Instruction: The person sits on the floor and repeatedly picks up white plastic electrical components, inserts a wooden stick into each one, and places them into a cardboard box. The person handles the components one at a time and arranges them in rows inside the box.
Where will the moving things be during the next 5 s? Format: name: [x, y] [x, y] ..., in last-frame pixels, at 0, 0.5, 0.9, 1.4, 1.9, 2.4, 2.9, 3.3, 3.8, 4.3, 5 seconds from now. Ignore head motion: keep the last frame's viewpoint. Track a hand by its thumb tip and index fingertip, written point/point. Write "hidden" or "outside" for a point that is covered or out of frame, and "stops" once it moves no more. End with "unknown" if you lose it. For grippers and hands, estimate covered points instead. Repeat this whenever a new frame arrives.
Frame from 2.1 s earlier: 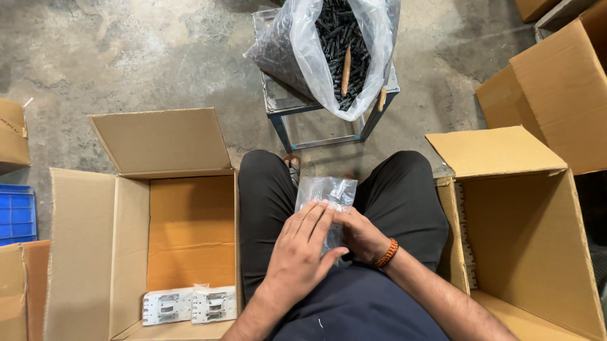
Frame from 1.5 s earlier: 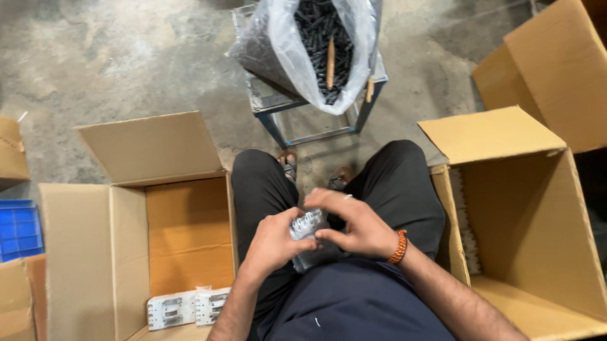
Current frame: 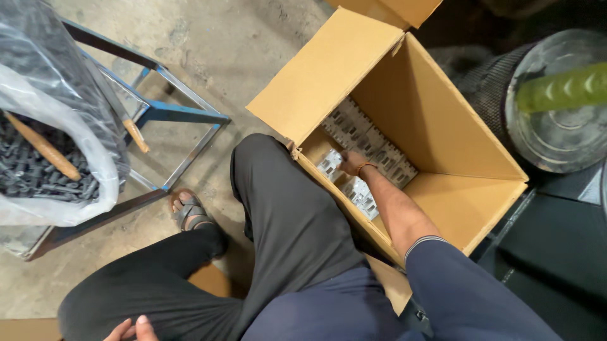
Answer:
white plastic electrical component: outside outside outside outside outside outside outside [217, 265] [200, 275] [162, 322] outside
small clear plastic bag: outside outside outside outside outside outside outside [215, 265] [199, 275] [152, 322] outside
left hand: [141, 308]/[127, 317] [133, 319]/[124, 327] [141, 313]/[131, 321] outside outside outside outside [204, 333]/[194, 301] [163, 331]/[164, 311] outside outside
right hand: [327, 166]/[335, 158] [338, 170]/[341, 157] [340, 175]/[346, 170] [328, 148]/[336, 144] [299, 117]/[303, 112] [252, 238]/[247, 229] outside/[204, 330] [222, 248]/[214, 223] [217, 261]/[208, 240] [201, 298]/[191, 279] outside/[108, 335]

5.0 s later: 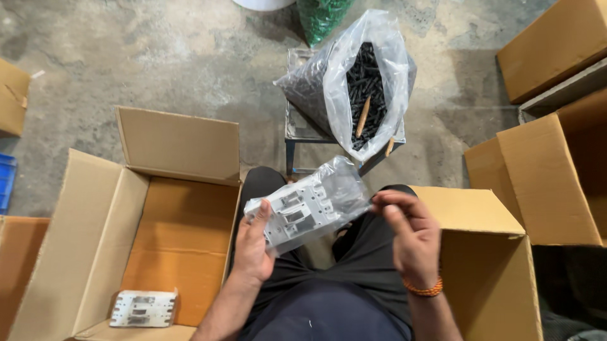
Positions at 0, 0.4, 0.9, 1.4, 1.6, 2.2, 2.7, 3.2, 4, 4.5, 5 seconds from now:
white plastic electrical component: [294, 213] [307, 222] [318, 234] [345, 210] [338, 211] [299, 211] [267, 220] [274, 215] [281, 216] [285, 222] [273, 219]
small clear plastic bag: [309, 206] [318, 220] [329, 234] [278, 205] [273, 203] [285, 187] [263, 191] [273, 187] [270, 188] [282, 194] [268, 190]
left hand: [265, 204]/[279, 200] [269, 202]/[289, 209] [290, 207]/[308, 214] [242, 185]/[253, 185] [243, 189]/[232, 173] [288, 224]/[299, 191] [262, 217]/[281, 193] [270, 216]/[288, 192] [282, 216]/[293, 195] [291, 224]/[297, 204] [269, 218]/[288, 201]
right hand: [390, 206]/[386, 195] [369, 212]/[360, 206] [349, 243]/[340, 227] [378, 218]/[368, 211] [372, 221]/[361, 212] [329, 226]/[322, 228] [358, 146]/[357, 139] [356, 114]/[354, 111] [320, 227]/[317, 220] [312, 235]/[310, 224] [358, 117]/[372, 104]

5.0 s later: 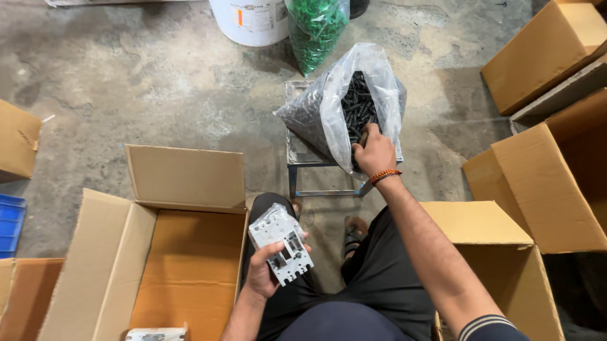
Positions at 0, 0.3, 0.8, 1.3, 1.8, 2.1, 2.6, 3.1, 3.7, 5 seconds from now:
white plastic electrical component: [282, 246] [282, 246] [279, 239] [284, 240] [289, 237] [277, 237] [301, 226] [320, 221] [330, 230] [350, 242]
small clear plastic bag: [275, 218] [272, 218] [265, 213] [277, 221] [299, 224] [265, 213] [287, 199] [290, 183] [303, 198] [350, 235]
pointed wooden stick tool: [364, 138] [372, 157] [336, 261] [334, 259] [334, 261] [360, 197] [363, 142] stops
left hand: [278, 245]/[295, 228] [280, 240]/[295, 226] [282, 239]/[289, 215] [297, 247]/[293, 225] [305, 248]/[298, 223] [277, 238]/[277, 212] [280, 220]/[300, 201] [302, 221]/[281, 203] [324, 219]/[322, 210] [329, 231]/[330, 229]
right hand: [356, 143]/[368, 130] [372, 164]/[371, 151] [334, 266]/[332, 251] [337, 269]/[334, 254] [349, 259]/[337, 275] [360, 204]/[356, 195] [330, 249]/[319, 235] [340, 254]/[345, 233] [347, 256]/[354, 236] [372, 240]/[368, 217]

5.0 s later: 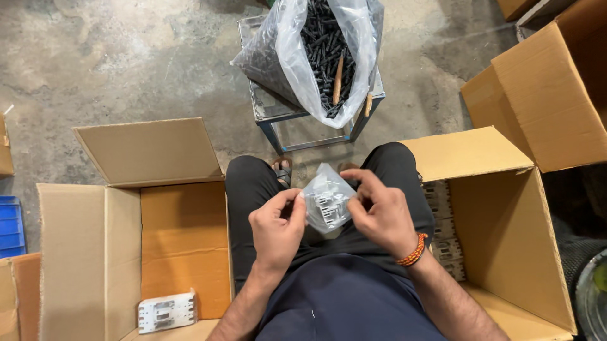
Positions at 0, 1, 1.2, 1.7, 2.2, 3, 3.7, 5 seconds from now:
white plastic electrical component: [328, 204] [310, 224] [302, 234] [319, 243] [474, 221] [401, 233] hidden hidden
white plastic electrical component: [167, 312] [167, 312] [167, 312] [167, 312] [167, 312] [167, 312] [167, 312] [257, 203]
small clear plastic bag: [327, 196] [308, 214] [303, 233] [319, 243] [474, 221] [401, 233] hidden hidden
small clear plastic bag: [169, 312] [169, 312] [169, 312] [169, 312] [169, 312] [169, 312] [169, 312] [252, 199]
left hand: [302, 196]/[304, 193] [319, 245]/[305, 208] [311, 247]/[297, 218] [313, 257]/[314, 235] [260, 192]/[245, 182] [252, 203]/[239, 198] [236, 195]/[222, 191] [233, 228]/[229, 207]
right hand: [353, 198]/[346, 174] [314, 200]/[303, 211] [311, 206]/[306, 196] [336, 254]/[332, 230] [494, 234]/[502, 214] [405, 215]/[408, 211] [431, 171]/[434, 165] [301, 220]/[277, 190]

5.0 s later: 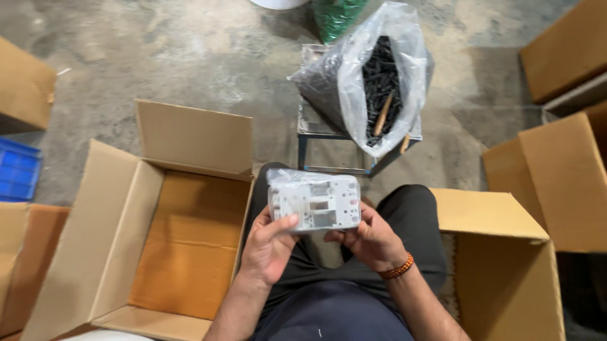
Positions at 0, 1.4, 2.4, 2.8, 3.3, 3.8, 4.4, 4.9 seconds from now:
white plastic electrical component: [315, 203] [318, 231] [315, 218] [282, 219] [283, 225] [285, 218] [289, 220] [291, 221]
small clear plastic bag: [312, 198] [325, 227] [297, 205] [270, 196] [277, 199] [276, 194] [280, 197] [286, 201]
small black plastic pin: hidden hidden hidden hidden hidden [375, 146] [310, 227] [315, 231]
left hand: [293, 219]/[292, 199] [277, 208]/[301, 216] [286, 244]/[294, 196] [273, 216]/[291, 193] [273, 223]/[303, 208] [280, 217]/[300, 198] [290, 223]/[301, 199] [292, 229]/[304, 204]
right hand: [361, 225]/[335, 196] [355, 235]/[348, 218] [350, 226]/[336, 218] [331, 228]/[325, 221] [371, 101]/[375, 95] [381, 152]/[380, 148] [316, 232]/[318, 225] [322, 238]/[323, 223]

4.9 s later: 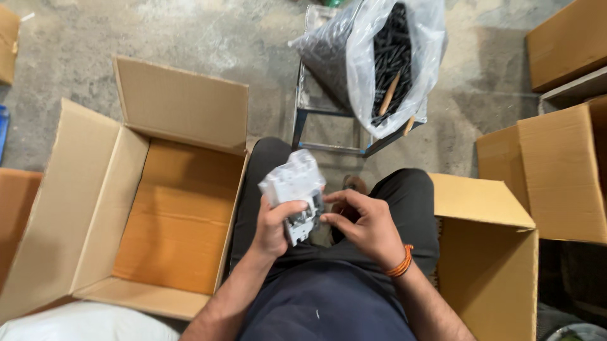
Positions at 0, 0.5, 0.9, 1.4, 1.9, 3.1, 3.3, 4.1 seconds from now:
white plastic electrical component: [295, 199] [292, 198] [288, 194] [281, 193] [286, 198] [280, 179] [280, 186] [318, 174]
small clear plastic bag: [291, 177] [287, 173] [280, 170] [271, 171] [279, 180] [271, 168] [265, 164] [313, 141]
pointed wooden stick tool: [389, 94] [397, 88] [397, 116] [339, 219] [339, 223] [350, 218] [390, 141] [393, 83]
left hand: [299, 207]/[311, 181] [290, 199]/[304, 174] [288, 193]/[302, 172] [284, 196]/[291, 165] [293, 209]/[293, 178] [287, 197]/[282, 162] [271, 185]/[282, 160] [304, 170]/[288, 143]
right hand: [328, 218]/[329, 202] [386, 95]/[401, 83] [397, 129]/[390, 120] [336, 223]/[333, 207] [342, 223]/[341, 222] [354, 217]/[337, 225] [379, 145]/[379, 130] [342, 209]/[344, 186]

